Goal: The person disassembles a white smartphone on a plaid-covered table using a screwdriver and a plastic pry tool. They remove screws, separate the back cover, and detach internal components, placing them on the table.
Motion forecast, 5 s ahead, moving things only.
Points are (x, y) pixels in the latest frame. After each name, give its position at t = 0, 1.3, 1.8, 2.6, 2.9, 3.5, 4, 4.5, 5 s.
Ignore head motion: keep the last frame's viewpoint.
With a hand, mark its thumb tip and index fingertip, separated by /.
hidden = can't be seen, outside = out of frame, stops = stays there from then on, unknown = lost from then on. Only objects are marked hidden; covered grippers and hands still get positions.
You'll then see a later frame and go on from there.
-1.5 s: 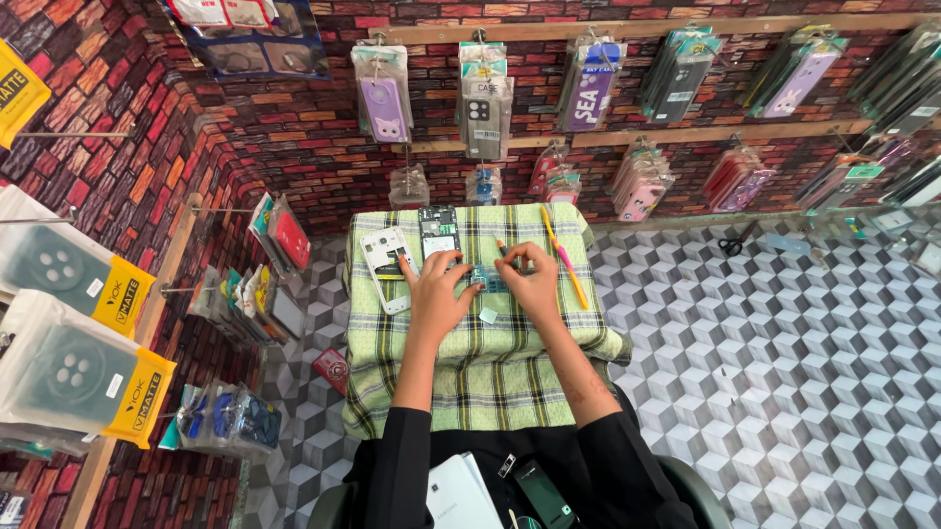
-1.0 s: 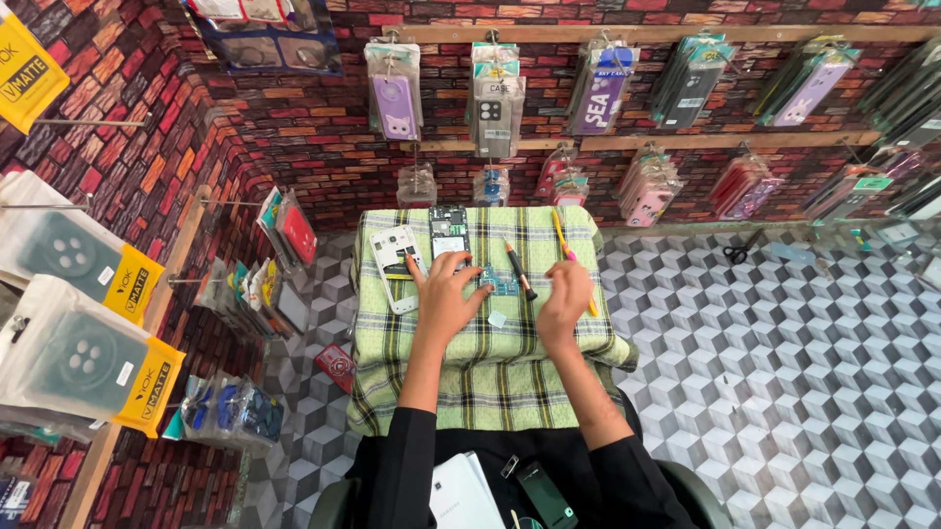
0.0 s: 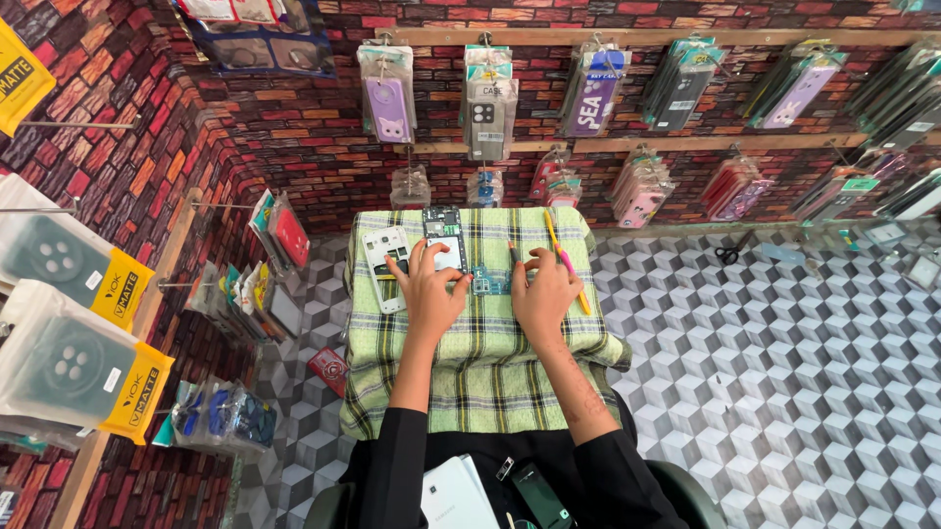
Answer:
yellow and pink toothbrush: (566, 260) (522, 279) (548, 268) (525, 257) (521, 273) (520, 279) (524, 270) (523, 274) (520, 280)
black and orange screwdriver: (518, 266) (522, 265) hidden hidden (542, 261) stops
left hand: (468, 279)/(458, 288) (485, 294)/(473, 267) (477, 297)/(471, 267) (476, 298)/(468, 263) (475, 301)/(470, 268) (474, 299)/(472, 268) (451, 270)/(470, 265) stops
right hand: (519, 264)/(532, 251) (520, 273)/(533, 254) (547, 266)/(555, 257) (525, 264)/(524, 250) (521, 269)/(517, 264) (516, 276)/(516, 274) (524, 268)/(523, 266) (518, 272)/(520, 269) (516, 276)/(516, 276)

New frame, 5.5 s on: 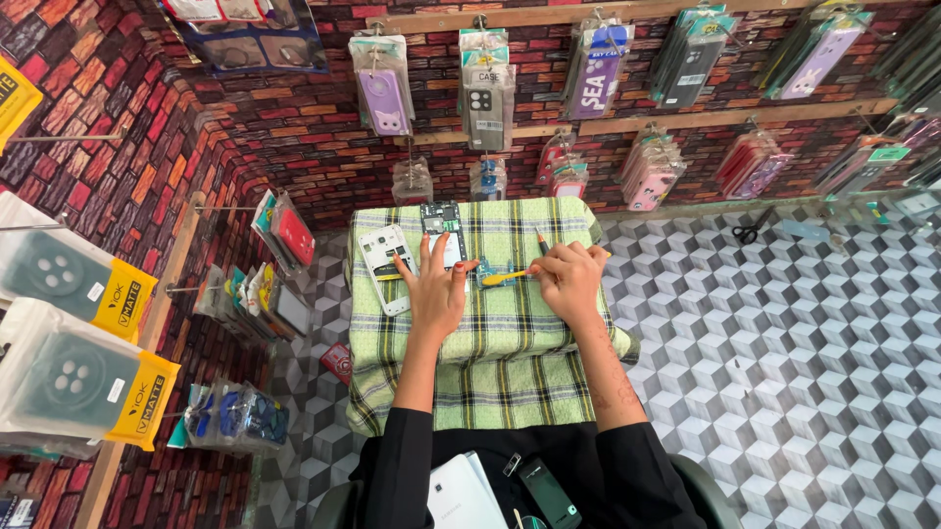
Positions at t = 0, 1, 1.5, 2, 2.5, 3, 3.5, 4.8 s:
yellow and pink toothbrush: (537, 270) (531, 275) (528, 273) (528, 271) (534, 268) (550, 247) (537, 266) (538, 267)
left hand: (460, 265)/(477, 264) (466, 263)/(476, 265) (465, 263)/(476, 267) (464, 263)/(477, 267) (465, 264)/(477, 266) (486, 290)/(475, 261) stops
right hand: (536, 266)/(534, 269) (526, 274)/(526, 274) (524, 273)/(524, 273) (521, 270)/(523, 268) (527, 265)/(531, 266) (547, 248)/(545, 244) (547, 266)/(536, 259) (546, 266)/(539, 262)

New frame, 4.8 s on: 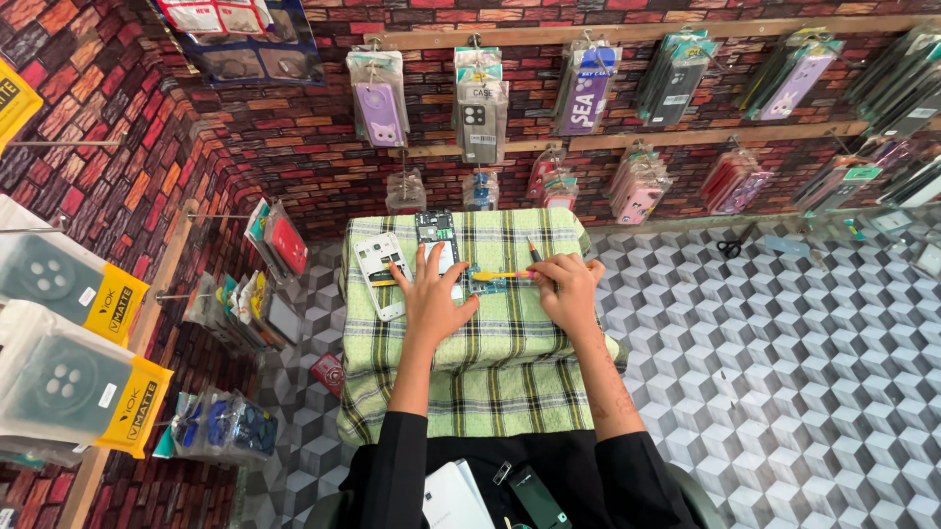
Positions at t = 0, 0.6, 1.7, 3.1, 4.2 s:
yellow and pink toothbrush: (531, 275) (544, 283) (562, 259) (547, 269) (547, 269)
left hand: (475, 299)/(465, 269) (476, 300)/(472, 274) (472, 301)/(469, 276) (417, 271)/(435, 249) (457, 279)/(455, 273)
right hand: (539, 273)/(532, 270) (550, 278)/(543, 280) (567, 261)/(572, 254) (496, 292)/(501, 289) (484, 268)/(487, 262)

